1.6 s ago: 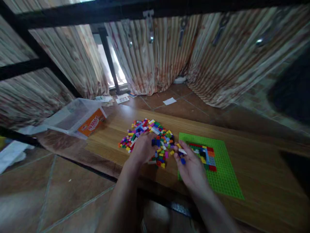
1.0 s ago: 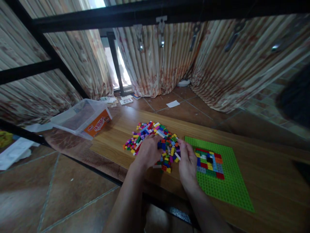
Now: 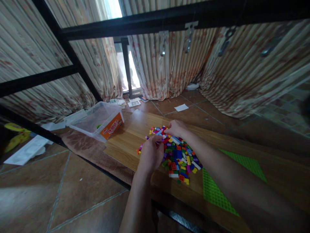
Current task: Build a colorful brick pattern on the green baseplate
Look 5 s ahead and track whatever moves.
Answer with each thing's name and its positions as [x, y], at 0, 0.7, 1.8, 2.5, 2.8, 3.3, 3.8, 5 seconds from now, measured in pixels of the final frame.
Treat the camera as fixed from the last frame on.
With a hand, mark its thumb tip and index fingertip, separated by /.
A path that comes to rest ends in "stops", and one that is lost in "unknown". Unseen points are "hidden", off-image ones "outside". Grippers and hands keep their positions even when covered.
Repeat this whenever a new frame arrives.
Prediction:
small yellow brick: hidden [178, 138] [204, 159] [206, 162] [207, 159] hidden hidden hidden
left hand: [161, 144]/[165, 138] [176, 138]/[178, 144] [204, 156]/[204, 160] [207, 158]/[206, 161] [205, 156]/[204, 159] [184, 155]/[186, 158] [175, 149]/[180, 151] [163, 140]/[165, 141]
right hand: [164, 131]/[168, 130] [181, 138]/[177, 131] [209, 153]/[202, 159] [208, 153]/[203, 159] [210, 151]/[204, 158] [197, 156]/[192, 153] [201, 156]/[194, 152] [180, 137]/[174, 132]

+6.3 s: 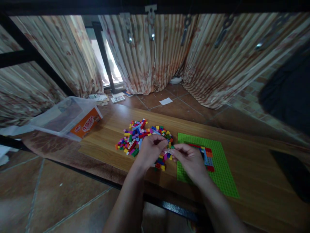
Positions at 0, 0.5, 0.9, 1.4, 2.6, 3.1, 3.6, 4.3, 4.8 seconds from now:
long white brick: [151, 165] [151, 165] [151, 165] [151, 165] [151, 165] [151, 165] [151, 165] [151, 165] [155, 155]
left hand: [168, 142]/[168, 145] [159, 145]/[163, 143] [132, 137]/[132, 135] [129, 139]/[130, 139] [163, 147]/[162, 145] [146, 143]/[150, 139] [142, 140]/[146, 136] [142, 135]/[144, 135] [147, 135]/[148, 135]

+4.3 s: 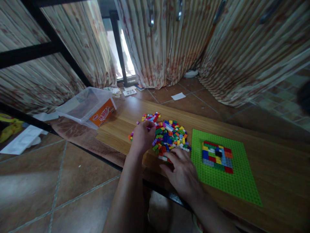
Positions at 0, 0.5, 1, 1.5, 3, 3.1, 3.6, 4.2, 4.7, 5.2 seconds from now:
long white brick: [163, 158] [168, 149] [187, 139] [192, 141] [220, 147] [216, 143] [209, 143] [212, 146] [221, 145] [221, 144]
left hand: [154, 128]/[156, 128] [160, 128]/[160, 128] [188, 141]/[187, 142] [190, 136]/[187, 142] [175, 134]/[168, 136] [177, 132]/[170, 134] [214, 137]/[204, 140] [221, 142]/[210, 137] [230, 148]/[217, 145] [230, 148]/[217, 146]
right hand: [164, 163]/[163, 156] [169, 151]/[165, 150] [185, 142]/[184, 141] [191, 142]/[187, 145] [220, 146]/[218, 145] [221, 145]/[218, 144] [206, 145]/[204, 145] [209, 151]/[210, 141] [215, 151]/[218, 142] [214, 150]/[216, 142]

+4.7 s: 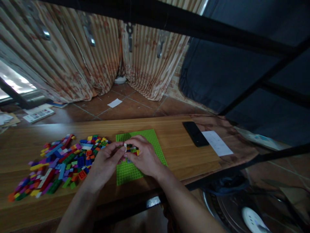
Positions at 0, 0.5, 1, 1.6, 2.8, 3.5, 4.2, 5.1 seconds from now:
long white brick: [125, 147] [125, 147] [125, 148] [124, 149] [136, 149] stops
left hand: [129, 147]/[128, 147] [130, 147]/[128, 148] [130, 149]/[129, 151] [128, 150]/[128, 152] [124, 154]/[127, 153] [130, 154]/[132, 145] [131, 155]/[133, 144] [122, 151]/[125, 143]
right hand: [125, 154]/[123, 146] [125, 154]/[123, 146] [126, 155]/[123, 148] [125, 155]/[122, 149] [137, 151]/[134, 147] [139, 150]/[137, 145] [136, 146]/[140, 137] [136, 145]/[139, 140]

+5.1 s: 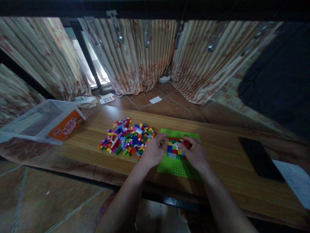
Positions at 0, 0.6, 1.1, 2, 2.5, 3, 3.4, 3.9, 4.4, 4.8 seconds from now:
dark green brick: hidden hidden hidden hidden hidden [155, 137] [161, 139] [167, 141] [173, 143] [172, 144]
left hand: [167, 143]/[169, 136] [146, 146]/[150, 144] [153, 139]/[155, 141] [153, 143]/[156, 146] [126, 139]/[127, 134] [152, 139]/[156, 136] [169, 145]/[173, 141] [168, 145]/[171, 135] stops
right hand: [179, 142]/[181, 139] [184, 139]/[184, 137] [190, 136]/[187, 135] [178, 142]/[175, 142] [177, 144]/[174, 143] [191, 136]/[189, 136] [189, 138]/[186, 138] [186, 140]/[183, 140] [176, 145]/[173, 142] [176, 147]/[173, 145]

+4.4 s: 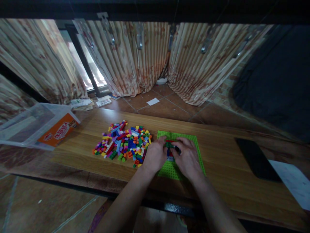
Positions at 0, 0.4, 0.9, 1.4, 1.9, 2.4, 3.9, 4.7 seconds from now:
left hand: [165, 148]/[167, 138] [165, 150]/[168, 140] [166, 147]/[167, 139] [165, 147]/[164, 140] [162, 142]/[164, 137] [126, 134]/[130, 129] [169, 144]/[171, 148] [166, 143]/[168, 138]
right hand: [173, 148]/[170, 145] [173, 150]/[170, 148] [174, 149]/[170, 146] [173, 149]/[169, 148] [181, 143]/[181, 139] [173, 160]/[174, 141] [178, 163]/[173, 143] [178, 163]/[173, 143]

